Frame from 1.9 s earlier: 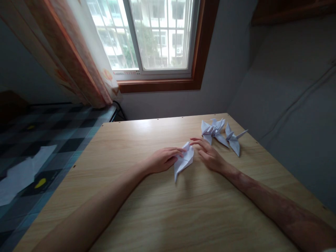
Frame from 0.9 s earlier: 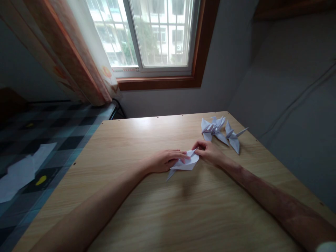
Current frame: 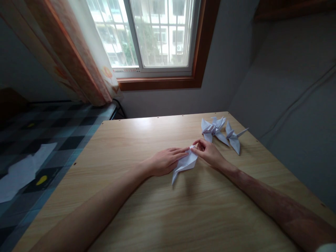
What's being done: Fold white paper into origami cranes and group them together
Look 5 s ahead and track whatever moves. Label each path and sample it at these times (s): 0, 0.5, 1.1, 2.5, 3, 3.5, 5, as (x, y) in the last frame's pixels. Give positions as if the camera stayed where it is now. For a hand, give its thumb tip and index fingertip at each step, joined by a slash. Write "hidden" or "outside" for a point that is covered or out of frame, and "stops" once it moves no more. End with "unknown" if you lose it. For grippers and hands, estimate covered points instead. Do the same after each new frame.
white paper being folded into a crane: (186, 160) (185, 160) (186, 170) (182, 145) (181, 146) (180, 147) (187, 151)
left hand: (179, 162)/(191, 155) (180, 156)/(184, 160) (188, 161)/(185, 156) (173, 149)/(171, 140) (169, 148)/(169, 149) (164, 152)/(165, 154) (184, 160)/(188, 156)
right hand: (191, 148)/(193, 147) (194, 148)/(197, 153) (190, 150)/(194, 158) (190, 160)/(183, 158) (191, 159)/(185, 158) (190, 159)/(184, 155) (195, 151)/(195, 151)

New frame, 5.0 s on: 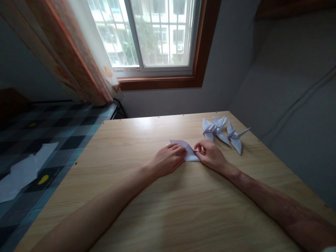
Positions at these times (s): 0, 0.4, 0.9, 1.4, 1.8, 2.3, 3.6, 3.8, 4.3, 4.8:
left hand: (185, 160)/(189, 156) (185, 160)/(189, 154) (183, 158)/(188, 156) (181, 158)/(187, 158) (186, 163)/(184, 157) (184, 166)/(190, 160) (175, 165)/(190, 165) stops
right hand: (196, 151)/(196, 151) (193, 154)/(194, 156) (194, 149)/(190, 148) (192, 152)/(190, 152) (191, 153)/(191, 152) (195, 148)/(188, 146) (200, 155)/(194, 150) (201, 157)/(197, 156) (200, 158)/(204, 159) (199, 159)/(205, 158)

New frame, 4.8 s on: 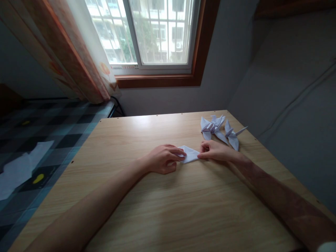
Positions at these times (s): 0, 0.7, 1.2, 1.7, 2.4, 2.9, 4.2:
white paper being folded into a crane: (189, 155) (190, 155) (189, 154) (182, 151) (183, 149) (187, 149) (186, 151)
left hand: (173, 165)/(187, 163) (173, 165)/(186, 164) (183, 161)/(188, 159) (181, 157)/(180, 154) (182, 169)/(181, 154) (179, 154)/(177, 155) (179, 150)/(172, 154)
right hand: (197, 158)/(203, 156) (198, 156)/(205, 156) (197, 158)/(201, 158) (191, 157)/(183, 155) (190, 158)/(188, 158) (191, 154)/(187, 148) (189, 156)/(189, 154)

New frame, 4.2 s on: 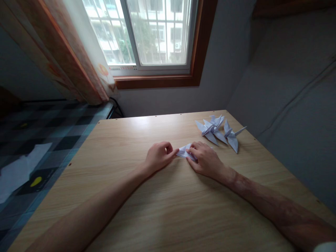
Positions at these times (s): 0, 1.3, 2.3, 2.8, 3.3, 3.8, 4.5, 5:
white paper being folded into a crane: (185, 152) (184, 153) (183, 152) (189, 159) (185, 172) (180, 181) (177, 180) (176, 176)
left hand: (178, 151)/(171, 155) (173, 154)/(170, 153) (175, 153)/(175, 151) (177, 152)/(177, 152) (181, 151)/(179, 152) (180, 160)/(181, 157) (183, 158)/(180, 160) (182, 152)/(182, 155)
right hand: (188, 157)/(188, 155) (188, 157)/(187, 154) (187, 159)/(180, 151) (189, 155)/(187, 151) (186, 154)/(187, 155) (184, 158)/(185, 154) (184, 158)/(184, 153) (182, 159)/(185, 162)

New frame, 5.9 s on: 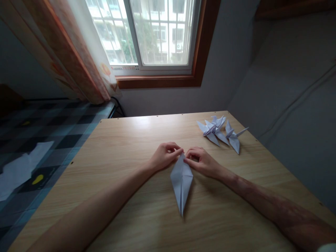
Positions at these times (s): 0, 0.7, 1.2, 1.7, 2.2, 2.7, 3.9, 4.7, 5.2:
white paper being folded into a crane: (182, 181) (184, 181) (184, 181) (185, 181) (185, 181) (184, 181) (186, 182) (181, 174) (181, 172)
left hand: (184, 151)/(183, 155) (184, 155)/(183, 157) (182, 154)/(183, 158) (179, 155)/(183, 158) (185, 155)/(182, 157) (186, 156)/(184, 158) (185, 152)/(182, 159) (187, 158)/(183, 156) (184, 149)/(176, 159)

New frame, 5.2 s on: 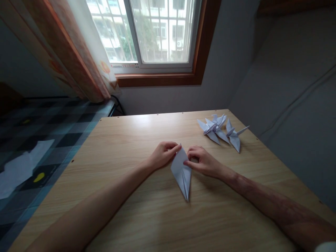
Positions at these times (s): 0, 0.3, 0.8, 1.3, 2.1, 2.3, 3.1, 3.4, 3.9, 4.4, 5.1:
white paper being folded into a crane: (181, 170) (181, 169) (180, 168) (180, 168) (178, 166) (180, 160) (181, 158) (182, 158) (188, 159) (186, 152) (188, 147)
left hand: (184, 147)/(177, 157) (182, 146)/(179, 149) (177, 139)/(174, 148) (179, 145)/(177, 150) (176, 150)/(174, 142) (177, 154)/(171, 148) (183, 168)/(183, 150) (184, 172)/(186, 149) (184, 178)/(190, 149) (175, 161)/(187, 154) (186, 170)/(191, 151)
right hand: (185, 163)/(190, 165) (185, 164)/(189, 164) (184, 166)/(186, 157) (184, 164)/(184, 153) (185, 166)/(179, 164) (185, 161)/(184, 157) (185, 160)/(182, 143) (187, 159)/(183, 143) (190, 153)/(186, 140) (193, 149)/(188, 141) (194, 151)/(189, 138)

